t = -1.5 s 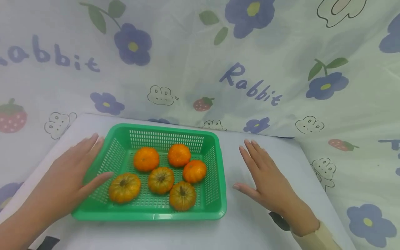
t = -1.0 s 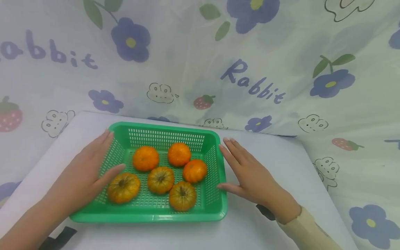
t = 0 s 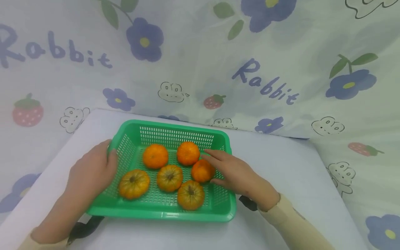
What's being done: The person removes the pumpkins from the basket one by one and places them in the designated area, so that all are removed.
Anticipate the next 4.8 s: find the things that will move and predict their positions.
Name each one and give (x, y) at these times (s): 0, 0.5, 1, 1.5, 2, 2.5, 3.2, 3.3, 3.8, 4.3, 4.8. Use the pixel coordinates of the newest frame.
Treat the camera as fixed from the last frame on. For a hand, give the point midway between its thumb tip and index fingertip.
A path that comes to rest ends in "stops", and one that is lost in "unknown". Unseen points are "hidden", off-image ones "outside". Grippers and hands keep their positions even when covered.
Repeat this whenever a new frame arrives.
small ribbed orange-green pumpkin: (191, 195) (191, 195) (191, 195) (191, 195) (191, 195) (184, 194) (180, 194) (191, 195) stops
right hand: (202, 171) (200, 173) (199, 176) (197, 173) (196, 175) (195, 172) (194, 166) (194, 166) (197, 169) (193, 171) (194, 167)

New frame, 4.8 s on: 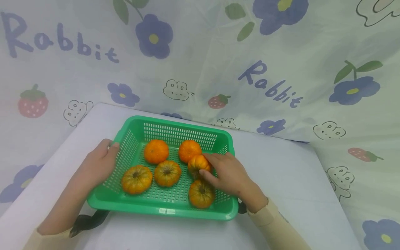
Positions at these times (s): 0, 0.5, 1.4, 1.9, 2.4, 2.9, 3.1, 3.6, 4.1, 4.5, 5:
small ribbed orange pumpkin: (199, 167) (200, 166) (218, 156) (243, 151) (258, 150) (253, 159) (249, 161) (246, 165) stops
right hand: (197, 165) (197, 163) (219, 153) (249, 147) (265, 146) (259, 155) (253, 158) (250, 161) (249, 162) (251, 164) (259, 159)

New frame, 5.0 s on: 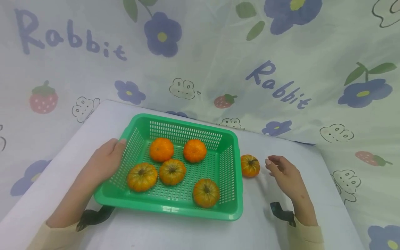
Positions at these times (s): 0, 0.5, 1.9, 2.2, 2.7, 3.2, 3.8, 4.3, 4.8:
right hand: (264, 160) (251, 162) (201, 176) (196, 179) (196, 183) (195, 186) (196, 189) (196, 185) (197, 184)

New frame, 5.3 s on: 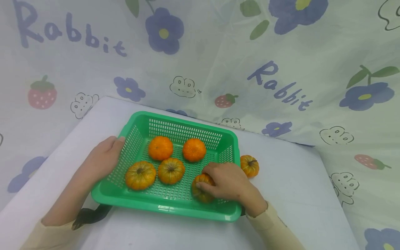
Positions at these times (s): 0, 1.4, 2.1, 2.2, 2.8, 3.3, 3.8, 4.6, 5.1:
small ribbed orange-green pumpkin: (204, 188) (203, 181) (203, 180) (203, 180) (203, 179) (202, 180) (208, 175) (241, 168) (259, 166)
right hand: (197, 183) (196, 177) (197, 176) (196, 175) (195, 174) (195, 174) (203, 169) (240, 161) (260, 159)

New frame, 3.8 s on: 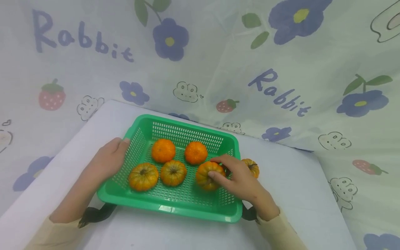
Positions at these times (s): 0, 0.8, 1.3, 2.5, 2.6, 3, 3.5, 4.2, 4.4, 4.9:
small ribbed orange-green pumpkin: (210, 176) (241, 170) (259, 169) (278, 170) (279, 170) (278, 171) (274, 172) (269, 174) stops
right hand: (205, 170) (241, 164) (260, 162) (285, 165) (285, 166) (285, 167) (280, 170) (275, 172) stops

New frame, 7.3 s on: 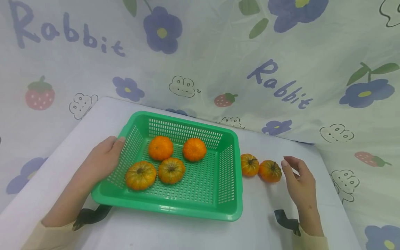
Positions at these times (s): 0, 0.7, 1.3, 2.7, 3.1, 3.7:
right hand: (285, 159) (256, 166) (228, 191) (199, 163) (196, 162) (193, 159)

